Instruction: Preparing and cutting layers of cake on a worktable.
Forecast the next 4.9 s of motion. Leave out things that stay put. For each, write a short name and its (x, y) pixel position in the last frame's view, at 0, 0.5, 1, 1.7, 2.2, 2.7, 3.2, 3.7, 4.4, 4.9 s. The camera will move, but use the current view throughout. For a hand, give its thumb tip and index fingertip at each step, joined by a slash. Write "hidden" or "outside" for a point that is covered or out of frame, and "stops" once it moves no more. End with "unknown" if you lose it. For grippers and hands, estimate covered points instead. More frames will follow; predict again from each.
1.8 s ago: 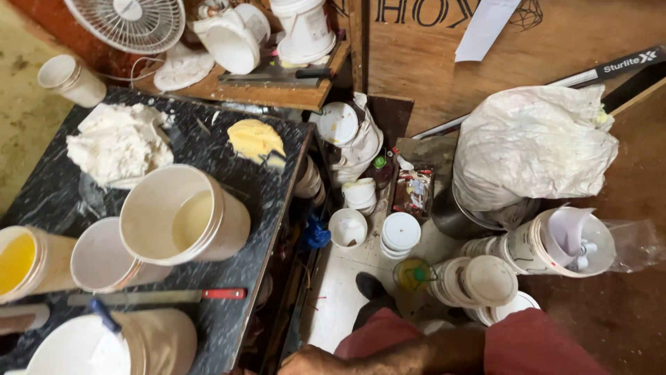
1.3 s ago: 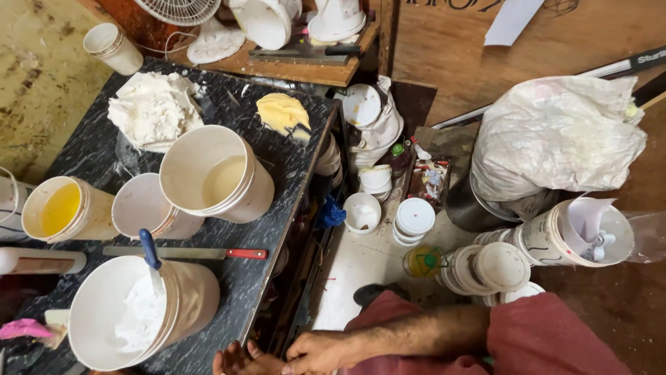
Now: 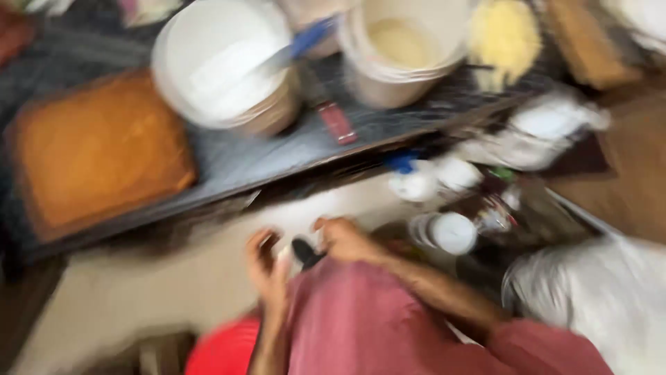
square tan cake board: hidden hidden hidden hidden (231, 208) (210, 226) (155, 370) (97, 155) (79, 128) (71, 138)
left hand: (278, 252)/(258, 235) (227, 327)/(211, 324) (244, 323)/(238, 323) (246, 308)/(244, 307) (249, 307)/(249, 307) (228, 323)/(233, 319) outside/(74, 361) outside (28, 145)/(32, 134) (41, 147)/(26, 133)
right hand: (321, 253)/(316, 246) (315, 249)/(314, 247) (278, 208)/(263, 203) (276, 202)/(273, 196) (262, 198)/(252, 199) (251, 245)/(238, 241) (177, 321)/(177, 313) (133, 184)/(129, 151) (115, 144)/(125, 121) (98, 147)/(111, 123)

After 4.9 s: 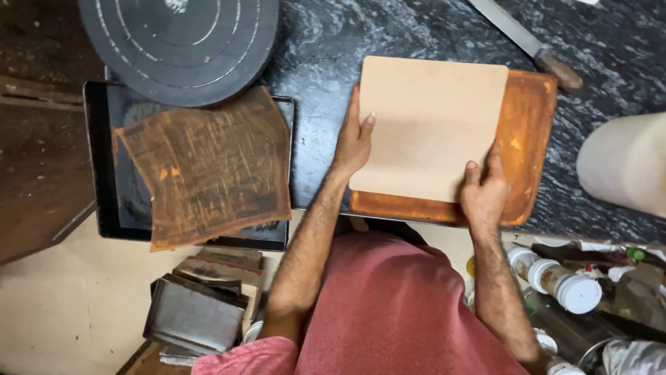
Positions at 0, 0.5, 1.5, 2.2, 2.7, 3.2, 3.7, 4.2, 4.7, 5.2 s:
square tan cake board: (429, 129) (424, 126) (427, 129) (421, 133) (420, 132) (424, 135) (421, 138) (416, 150) (417, 141) (431, 127)
long wooden-handled cake knife: (520, 36) (505, 14) (526, 172) (487, 168) (484, 167) (486, 155) (490, 154) (473, 206) (466, 188) (513, 139)
left hand: (372, 115)/(355, 88) (372, 113)/(358, 81) (431, 152)/(371, 96) (429, 145)/(372, 92) (429, 144)/(371, 91) (434, 146)/(371, 93) (427, 145)/(370, 94) (430, 144)/(384, 112) (436, 143)/(386, 102) (438, 129)/(386, 68)
right hand: (473, 163)/(498, 141) (572, 53)/(585, 35) (505, 248)/(525, 228) (471, 234)/(484, 235) (467, 232)/(482, 231) (471, 214)/(486, 215) (480, 211)/(496, 208) (461, 248)/(477, 244) (453, 253)/(465, 250) (487, 221)/(501, 220)

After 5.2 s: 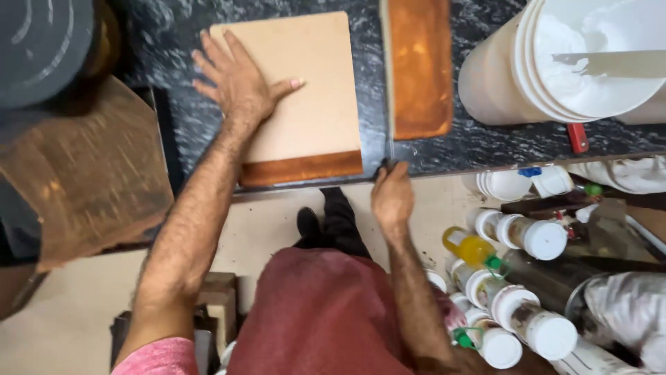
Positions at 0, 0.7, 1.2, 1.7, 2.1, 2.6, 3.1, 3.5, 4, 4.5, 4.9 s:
golden-brown sheet cake: (302, 167) (332, 87) (317, 74) (345, 85) stops
square tan cake board: (289, 89) (260, 95) (241, 109) (242, 112) (242, 116) (269, 114) (275, 122) (274, 122) (275, 124) (276, 122) (274, 128)
long wooden-handled cake knife: (388, 89) (380, 62) (380, 62) (380, 62) (390, 86) (389, 87) (361, 100) (353, 104) (350, 108) stops
wide cake offcut: (418, 65) (436, 50) stops
left hand: (295, 89)/(219, 37) (242, 126)/(213, 114) (232, 120)/(179, 106) (229, 132)/(197, 121) (229, 134)/(199, 115) (290, 130)/(208, 117) (290, 129)/(209, 115) (290, 127)/(208, 115) (292, 127)/(217, 102) (290, 125)/(225, 96) (291, 126)/(223, 99)
right hand: (381, 173)/(395, 169) (350, 96)/(361, 82) (323, 135)/(339, 104) (333, 129)/(341, 100) (390, 160)/(400, 131) (400, 162)/(407, 139) (372, 159)/(385, 138) (366, 166)/(379, 149) (365, 168)/(377, 152) (366, 170)/(379, 154) (362, 158)/(374, 149)

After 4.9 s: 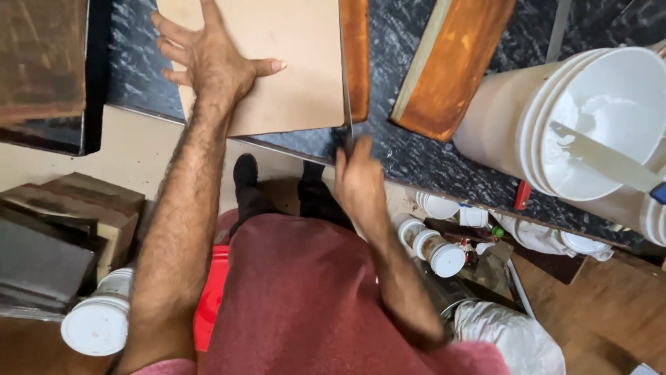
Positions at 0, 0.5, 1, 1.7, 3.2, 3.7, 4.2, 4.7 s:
golden-brown sheet cake: (356, 57) (356, 57) (356, 57) (356, 57) (250, 8) (251, 22) (258, 30) (261, 44)
square tan cake board: (258, 57) (265, 64) (266, 55) outside outside stops
long wooden-handled cake knife: (344, 73) (348, 94) (363, 118) (374, 69) (378, 75) (281, 57) (215, 47) (217, 40)
narrow cake offcut: hidden (361, 65) (372, 47) (400, 18) stops
left hand: (275, 62)/outside (275, 55)/outside (272, 57)/outside outside (293, 1)/outside (189, 46)/outside outside outside
right hand: (341, 135)/(358, 132) (341, 160)/(354, 152) (356, 189)/(368, 187) (357, 152)/(379, 141) (345, 157)/(364, 158) (285, 168)/(272, 166) (229, 138)/(216, 148) (234, 131)/(220, 145)

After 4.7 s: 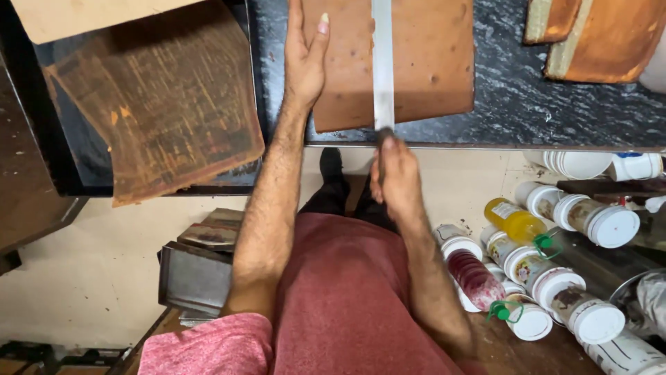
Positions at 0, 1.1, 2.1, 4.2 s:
golden-brown sheet cake: (393, 54) (403, 42) (403, 42) (389, 30)
long wooden-handled cake knife: (383, 65) (476, 58) (474, 64) (517, 42)
left hand: (326, 24)/outside outside (445, 25)/(433, 35) outside
right hand: (393, 147)/(379, 164) (468, 127)/(485, 127) (465, 122)/(484, 122) (435, 128)/(444, 110)

